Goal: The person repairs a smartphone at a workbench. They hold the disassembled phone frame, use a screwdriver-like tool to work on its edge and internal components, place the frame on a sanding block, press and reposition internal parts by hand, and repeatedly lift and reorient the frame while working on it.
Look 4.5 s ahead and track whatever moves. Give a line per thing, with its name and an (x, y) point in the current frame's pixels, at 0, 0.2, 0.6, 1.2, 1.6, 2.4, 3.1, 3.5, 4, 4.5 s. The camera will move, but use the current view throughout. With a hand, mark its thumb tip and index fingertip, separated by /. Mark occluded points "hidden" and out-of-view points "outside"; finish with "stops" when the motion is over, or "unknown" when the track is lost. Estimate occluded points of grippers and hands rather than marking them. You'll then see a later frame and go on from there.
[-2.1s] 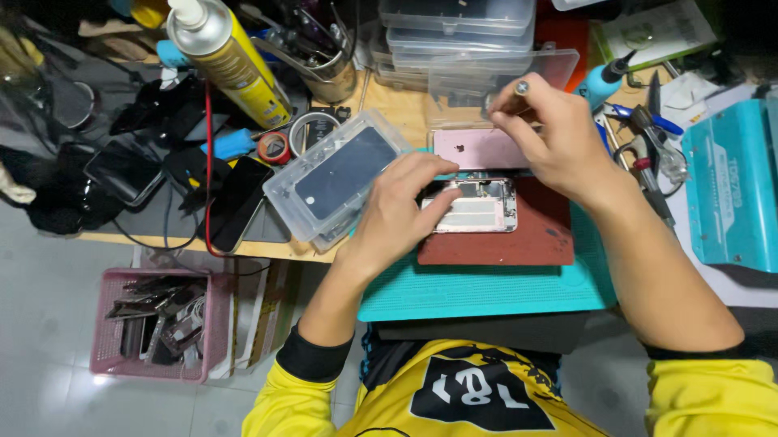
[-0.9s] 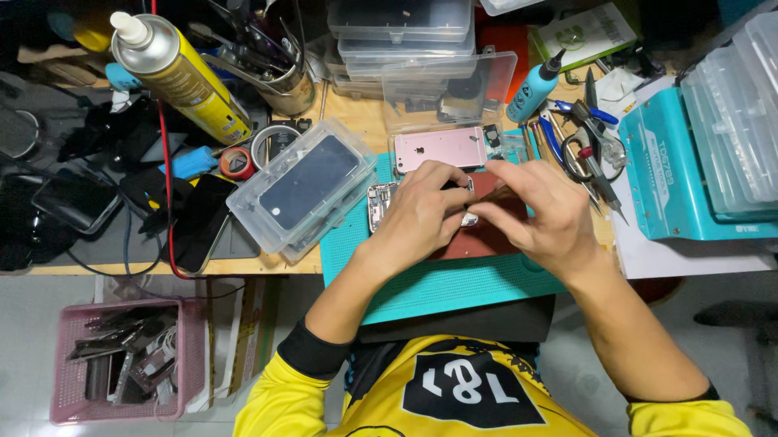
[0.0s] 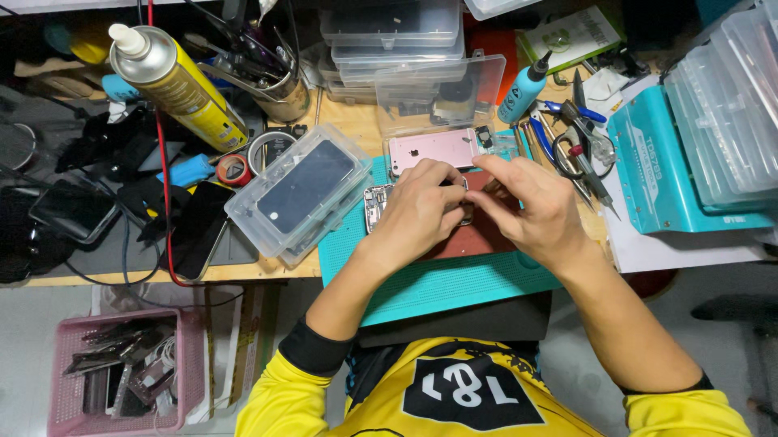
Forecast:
left hand: (459, 214)/(461, 200) (467, 210)/(463, 198) (469, 209)/(464, 199) (458, 207)/(465, 192) (457, 207)/(462, 184) (467, 209)/(462, 197) (460, 210)/(463, 193) (447, 209)/(449, 197) (454, 212)/(457, 201) (453, 209)/(461, 193)
right hand: (472, 196)/(478, 157) (476, 200)/(476, 160) (486, 197)/(479, 155) (492, 194)/(496, 154) (484, 198)/(489, 157) (471, 192)/(482, 160) (480, 200)/(473, 167) (479, 194)/(478, 153) (477, 199)/(477, 159) (474, 195)/(468, 155)

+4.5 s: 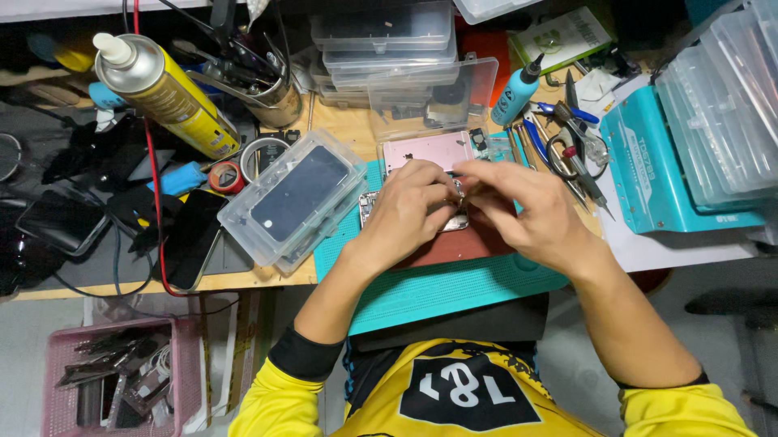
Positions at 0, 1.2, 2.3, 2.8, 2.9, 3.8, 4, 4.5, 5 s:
disassembled phone frame: (415, 210) (413, 208) (414, 209) (418, 207) (420, 207) (423, 205) (420, 204) (423, 193) (425, 191)
gold precision screwdriver: (468, 188) (459, 187) (467, 183) (469, 174) (470, 169) (484, 107) (531, 146) (520, 175) (521, 184)
left hand: (450, 213)/(458, 196) (449, 222)/(446, 200) (458, 222)/(458, 196) (433, 202)/(430, 178) (424, 200)/(420, 173) (438, 224)/(430, 169) (450, 233)/(446, 163) (458, 214)/(457, 137) (459, 214)/(461, 137)
right hand: (471, 199)/(465, 160) (466, 203)/(456, 159) (468, 202)/(464, 150) (464, 200)/(464, 145) (465, 196)/(467, 137) (475, 116)/(485, 109) (511, 159)/(512, 148) (503, 185)/(510, 167) (504, 191)/(511, 173)

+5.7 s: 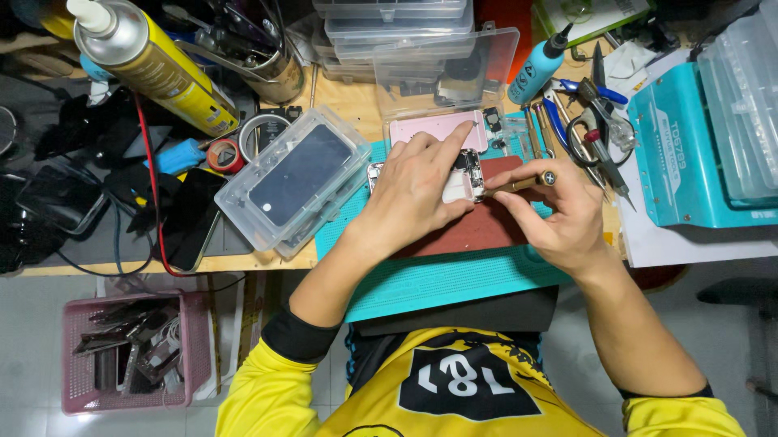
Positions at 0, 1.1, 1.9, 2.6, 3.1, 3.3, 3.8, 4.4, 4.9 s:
disassembled phone frame: (429, 180) (423, 187) (426, 187) (424, 185) (426, 186) (428, 187) (427, 187) (426, 188) (382, 191)
gold precision screwdriver: (520, 185) (491, 175) (488, 173) (482, 176) (484, 179) (485, 181) (487, 180) (491, 181) (480, 100)
left hand: (466, 211)/(464, 119) (474, 201)/(475, 181) (464, 207)/(464, 155) (471, 202)/(477, 160) (474, 201)/(480, 162) (467, 211)/(471, 153) (464, 207)/(468, 144) (463, 212)/(471, 135) (422, 208)/(403, 127)
right hand: (501, 194)/(515, 170) (484, 191)/(487, 152) (481, 191)/(480, 148) (480, 194)/(480, 150) (483, 197)/(479, 150) (481, 195)/(483, 146) (482, 197)/(483, 148) (481, 198)/(489, 146) (465, 116)/(462, 91)

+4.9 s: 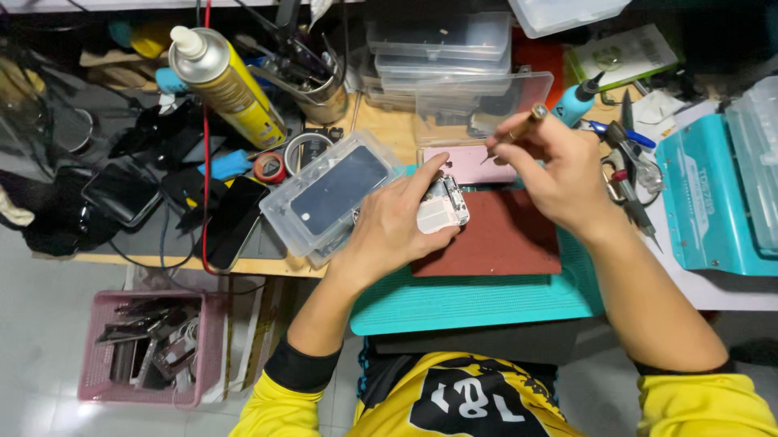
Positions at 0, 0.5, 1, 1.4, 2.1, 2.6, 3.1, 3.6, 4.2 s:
disassembled phone frame: (416, 210) (401, 205) (365, 201) (319, 207) (334, 192) (363, 189) (456, 199) (467, 204) (464, 206)
gold precision screwdriver: (515, 134) (496, 112) (444, 161) (398, 155) (422, 167) (451, 170) (557, 193) (554, 204) (536, 203)
left hand: (451, 230)/(441, 153) (440, 220)/(426, 145) (408, 212)/(377, 140) (366, 208)/(319, 145) (383, 202)/(340, 125) (411, 201)/(381, 119) (494, 226)/(505, 140) (504, 230)/(519, 144) (504, 229)/(511, 147)
right hand: (500, 147)/(499, 124) (489, 121)/(491, 118) (438, 174)/(436, 140) (389, 164)/(384, 151) (415, 175)/(421, 152) (439, 176)/(449, 158) (540, 203)/(576, 160) (543, 210)/(572, 173) (523, 213)/(543, 178)

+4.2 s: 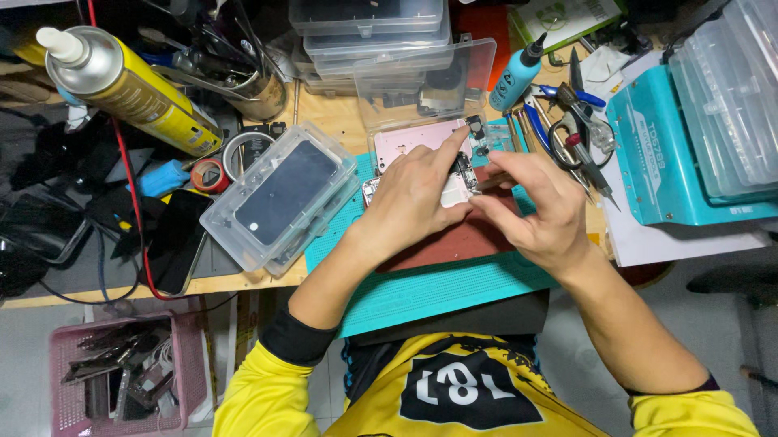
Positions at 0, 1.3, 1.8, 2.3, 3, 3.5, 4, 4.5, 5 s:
disassembled phone frame: (423, 191) (418, 193) (419, 192) (419, 193) (425, 192) (413, 176) (379, 163) (448, 178) (454, 190)
gold precision screwdriver: (494, 181) (473, 173) (481, 167) (488, 165) (493, 165) (535, 124) (457, 86) (515, 172) (522, 179)
left hand: (466, 210)/(462, 124) (462, 207)/(467, 170) (467, 209)/(472, 178) (462, 211)/(465, 168) (453, 216)/(441, 157) (440, 198)/(427, 131) (402, 146)/(368, 105) (441, 155)/(432, 113) (434, 168)/(421, 111)
right hand: (482, 192)/(496, 155) (479, 184)/(474, 152) (482, 182)/(480, 142) (481, 183)/(482, 136) (484, 182)/(490, 135) (509, 144)/(542, 93) (447, 104)/(456, 96) (517, 187)/(530, 176) (548, 180)/(556, 176)

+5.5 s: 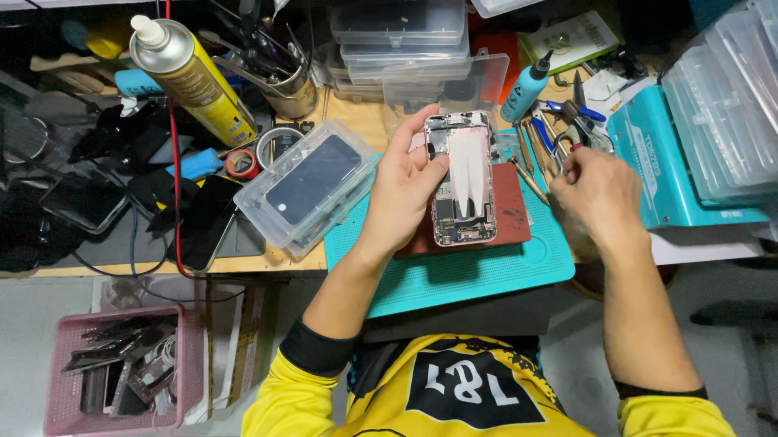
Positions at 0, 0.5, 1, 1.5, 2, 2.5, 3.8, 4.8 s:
disassembled phone frame: (461, 178) (454, 174) (461, 183) (458, 187) (461, 182) (450, 185) (508, 193) (481, 186)
metal tweezers: (563, 164) (495, 166) (467, 163) (469, 168) (461, 154) (452, 143) (530, 151) (488, 153)
left hand: (446, 160)/(437, 107) (436, 151)/(435, 105) (428, 153)/(446, 114) (432, 176)/(451, 117) (438, 169)/(442, 115) (436, 161)/(443, 119) (505, 170)/(516, 128) (461, 154)/(469, 125)
right hand: (559, 174)/(567, 167) (491, 177)/(486, 149) (472, 174)/(477, 155) (482, 177)/(479, 155) (479, 162)/(473, 144) (464, 159)/(465, 143) (539, 162)/(544, 145) (502, 167)/(501, 146)

